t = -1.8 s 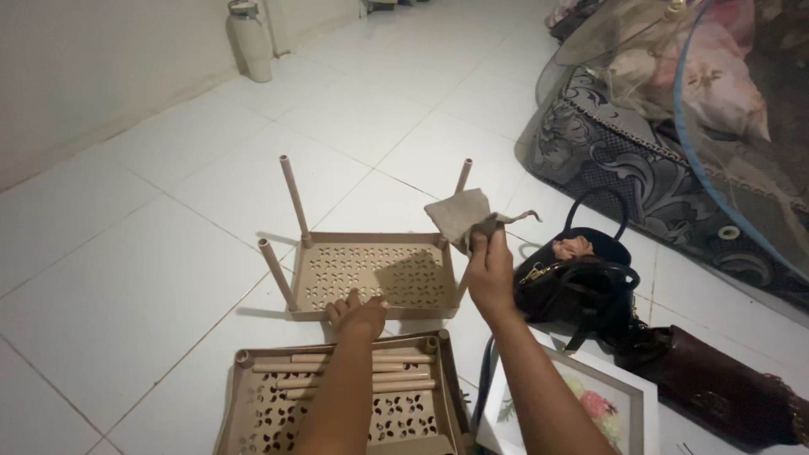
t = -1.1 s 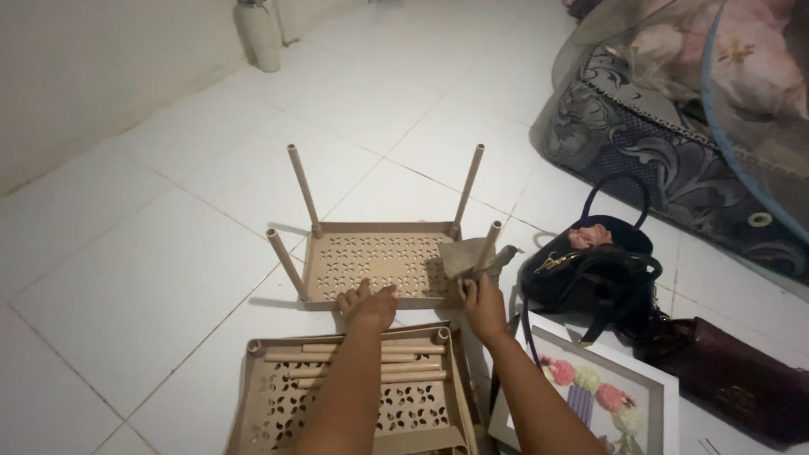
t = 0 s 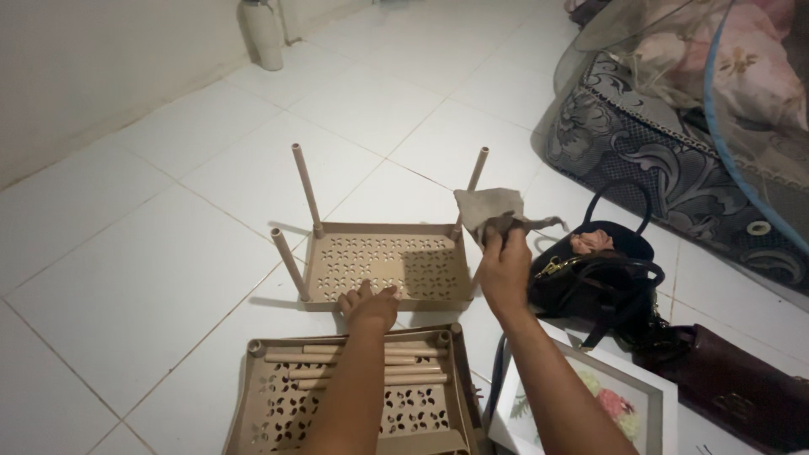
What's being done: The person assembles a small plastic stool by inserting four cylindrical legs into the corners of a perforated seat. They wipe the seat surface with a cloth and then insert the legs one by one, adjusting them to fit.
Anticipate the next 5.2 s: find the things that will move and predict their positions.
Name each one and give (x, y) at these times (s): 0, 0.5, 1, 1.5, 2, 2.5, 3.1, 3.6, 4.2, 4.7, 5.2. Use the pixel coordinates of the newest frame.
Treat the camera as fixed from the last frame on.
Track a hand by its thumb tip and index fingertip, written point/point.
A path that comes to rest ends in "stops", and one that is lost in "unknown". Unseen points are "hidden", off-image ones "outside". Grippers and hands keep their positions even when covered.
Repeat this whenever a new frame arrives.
grey-brown cloth: (494, 214) (479, 231) (471, 261) (474, 263) (483, 228) (479, 223) (462, 259) (466, 259) (482, 217) (465, 252) (466, 260)
right hand: (492, 230)/(494, 239) (483, 249)/(488, 258) (473, 285)/(476, 284) (470, 282)/(473, 284) (482, 247)/(484, 247) (486, 238)/(486, 240) (469, 282)/(469, 284) (469, 281)/(473, 290) (490, 228)/(486, 231) (476, 268)/(475, 270) (467, 279)/(472, 284)

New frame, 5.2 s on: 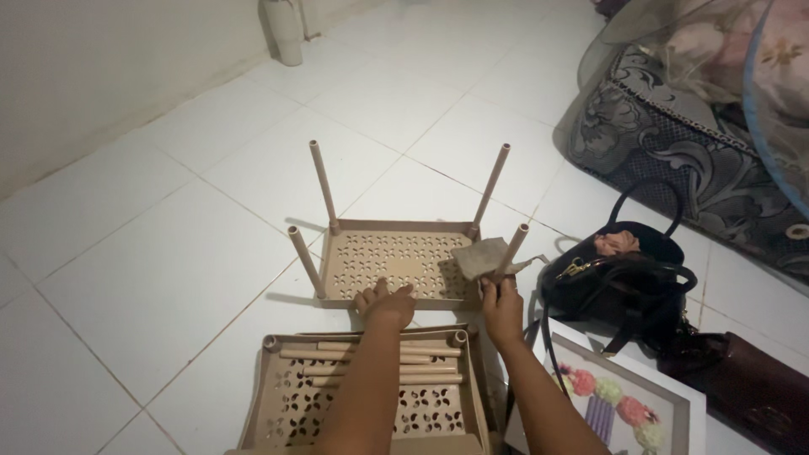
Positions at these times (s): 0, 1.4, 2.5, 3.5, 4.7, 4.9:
grey-brown cloth: (485, 262) (545, 172) (490, 203) (517, 141) (494, 203) (496, 201)
left hand: (413, 298)/(409, 286) (412, 298)/(409, 287) (414, 319)/(406, 267) stops
right hand: (486, 282)/(491, 287) (519, 160)/(525, 158) (478, 215)/(484, 217) (505, 149)/(508, 148) (477, 213)/(479, 210) (477, 213)/(479, 210)

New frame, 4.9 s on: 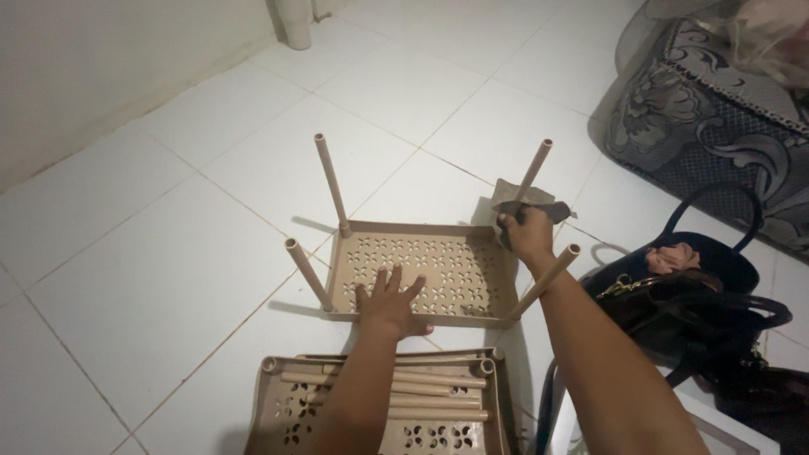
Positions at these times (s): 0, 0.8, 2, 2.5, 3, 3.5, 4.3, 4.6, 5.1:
grey-brown cloth: (525, 205) (559, 128) (528, 208) (536, 186) (558, 150) (540, 181) (553, 219) (564, 213) (605, 142)
right hand: (502, 218)/(504, 214) (544, 137)/(548, 141) (507, 217)/(513, 217) (515, 190)/(520, 189) (538, 158)/(543, 157) (524, 183)/(529, 182) (519, 219)/(529, 214) (529, 208)/(540, 202) (539, 215)/(541, 208)

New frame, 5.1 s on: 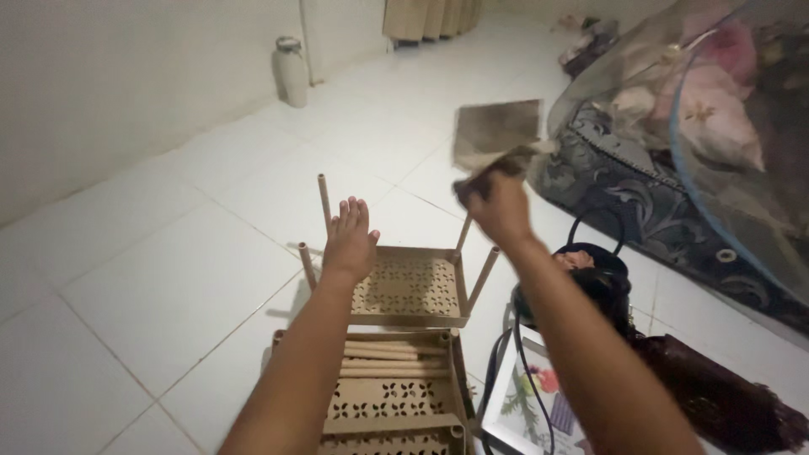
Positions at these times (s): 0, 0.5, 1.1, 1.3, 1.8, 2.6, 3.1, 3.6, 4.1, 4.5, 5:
grey-brown cloth: (496, 143) (403, 332) (393, 354) (418, 356) stops
tan plastic tube leg: (482, 281) (482, 281) (482, 281) (482, 281) (472, 253) stops
left hand: (376, 229)/(361, 199) (351, 341)/(348, 300) (354, 362)/(343, 327) (374, 345)/(348, 316) (424, 306)/(421, 270) (431, 322)/(418, 292) (420, 324)/(418, 291) stops
right hand: (463, 194)/(465, 191) (381, 383)/(386, 360) (385, 383)/(399, 366) (449, 326)/(450, 326) (480, 217)/(471, 226) (461, 218)/(475, 243) (456, 242)/(468, 247) (472, 225)/(460, 258) (457, 233)/(474, 253) (461, 253)/(468, 253) (472, 224)/(460, 254)

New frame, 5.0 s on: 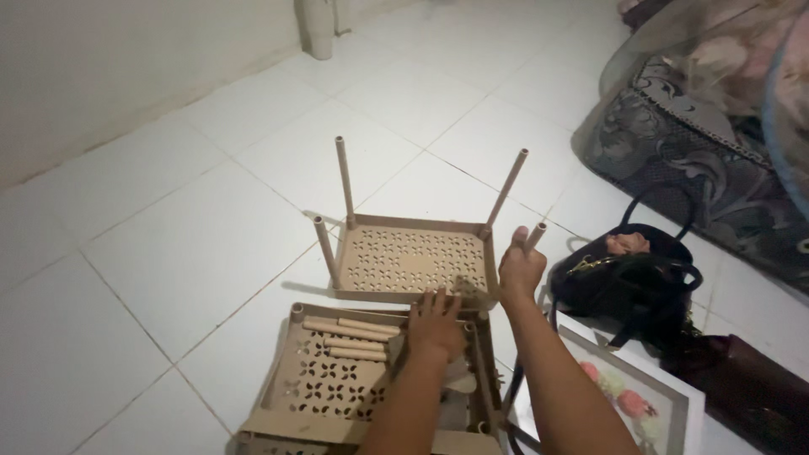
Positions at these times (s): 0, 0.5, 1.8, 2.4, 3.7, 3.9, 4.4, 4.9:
right hand: (523, 226)/(507, 258) (509, 242)/(503, 260) (498, 243)/(514, 249) (503, 235)/(521, 259) (507, 248)/(503, 268) (504, 267)/(517, 263) (519, 227)/(504, 260) (504, 250)/(512, 251)

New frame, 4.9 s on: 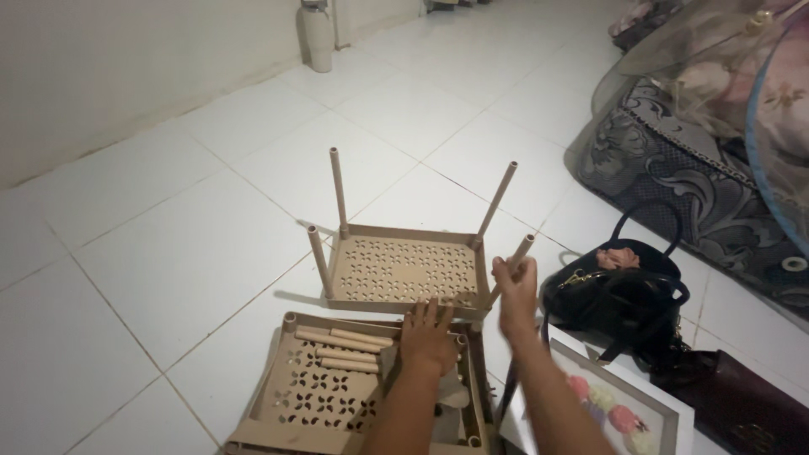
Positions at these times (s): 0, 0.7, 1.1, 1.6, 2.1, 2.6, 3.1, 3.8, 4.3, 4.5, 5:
tan plastic tube leg: (508, 273) (510, 269) (510, 268) (508, 270) (507, 267) (507, 270) (530, 233) (530, 311) (498, 337) stops
right hand: (498, 263)/(506, 264) (503, 243)/(511, 266) (510, 250)/(520, 253) (517, 222)/(509, 246) (500, 227)/(525, 247) (516, 239)/(509, 247) (541, 183)/(552, 217) (535, 256)/(522, 259) (499, 307)/(508, 304) (499, 303)/(506, 302) (498, 179)/(545, 171)

